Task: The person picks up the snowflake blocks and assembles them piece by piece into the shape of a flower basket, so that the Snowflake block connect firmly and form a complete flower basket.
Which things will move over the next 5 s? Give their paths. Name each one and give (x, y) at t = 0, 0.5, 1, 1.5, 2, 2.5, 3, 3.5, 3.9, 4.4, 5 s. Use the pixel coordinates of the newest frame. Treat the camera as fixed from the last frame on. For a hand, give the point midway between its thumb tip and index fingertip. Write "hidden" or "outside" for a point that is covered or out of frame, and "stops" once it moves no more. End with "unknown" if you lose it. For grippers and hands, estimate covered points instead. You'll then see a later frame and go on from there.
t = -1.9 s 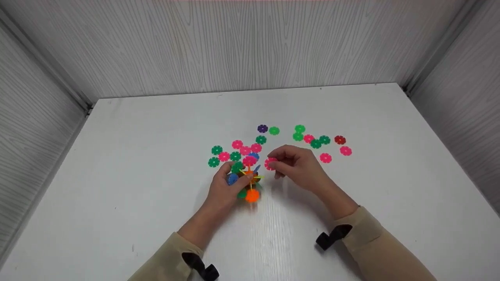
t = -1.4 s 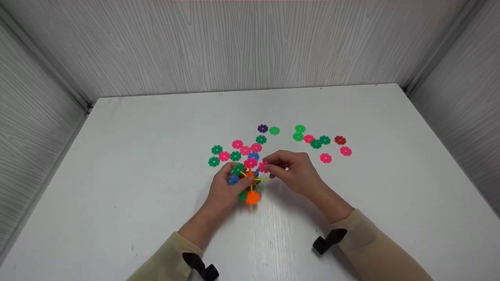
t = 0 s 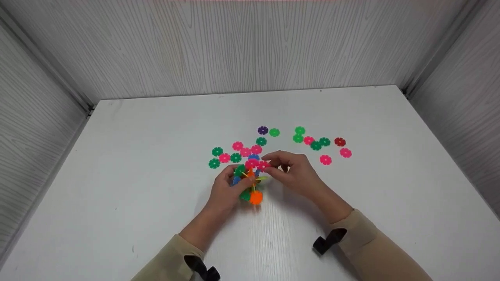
multicolored snowflake block assembly: (249, 182) (259, 189) (255, 188) (227, 176) (225, 176) (245, 182) (255, 186) (255, 188) (256, 190) (256, 186) (251, 181)
pink snowflake block: (263, 166) (262, 171) (256, 170) (222, 159) (222, 158) (238, 164) (249, 168) (250, 171) (252, 172) (249, 169) (242, 165)
blue snowflake block: (254, 158) (254, 158) (254, 158) (253, 158) (254, 167) (270, 161) (267, 166) (263, 171) (264, 173) (261, 169) (255, 163)
left hand: (248, 169) (258, 175) (253, 177) (224, 163) (220, 164) (240, 167) (253, 172) (254, 174) (254, 176) (253, 172) (247, 166)
right hand: (260, 162) (261, 166) (263, 159) (252, 155) (252, 163) (266, 155) (265, 160) (261, 165) (260, 168) (262, 161) (263, 146)

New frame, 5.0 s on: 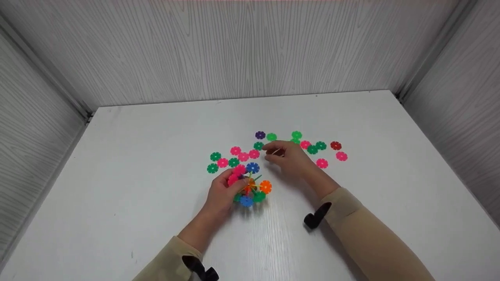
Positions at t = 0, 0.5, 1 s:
multicolored snowflake block assembly: (249, 185) (237, 177) hidden
pink snowflake block: (240, 169) (226, 163) hidden
blue snowflake block: (252, 168) (239, 160) hidden
left hand: (245, 170) (230, 161) unknown

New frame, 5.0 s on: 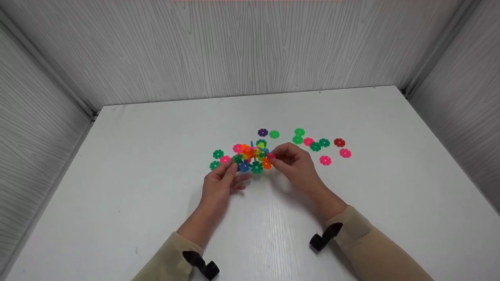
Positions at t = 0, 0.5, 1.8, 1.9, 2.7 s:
blue snowflake block: (266, 152) (265, 158) (257, 173) (257, 173) hidden
right hand: (267, 154) (266, 159) (255, 168) (254, 169) unknown

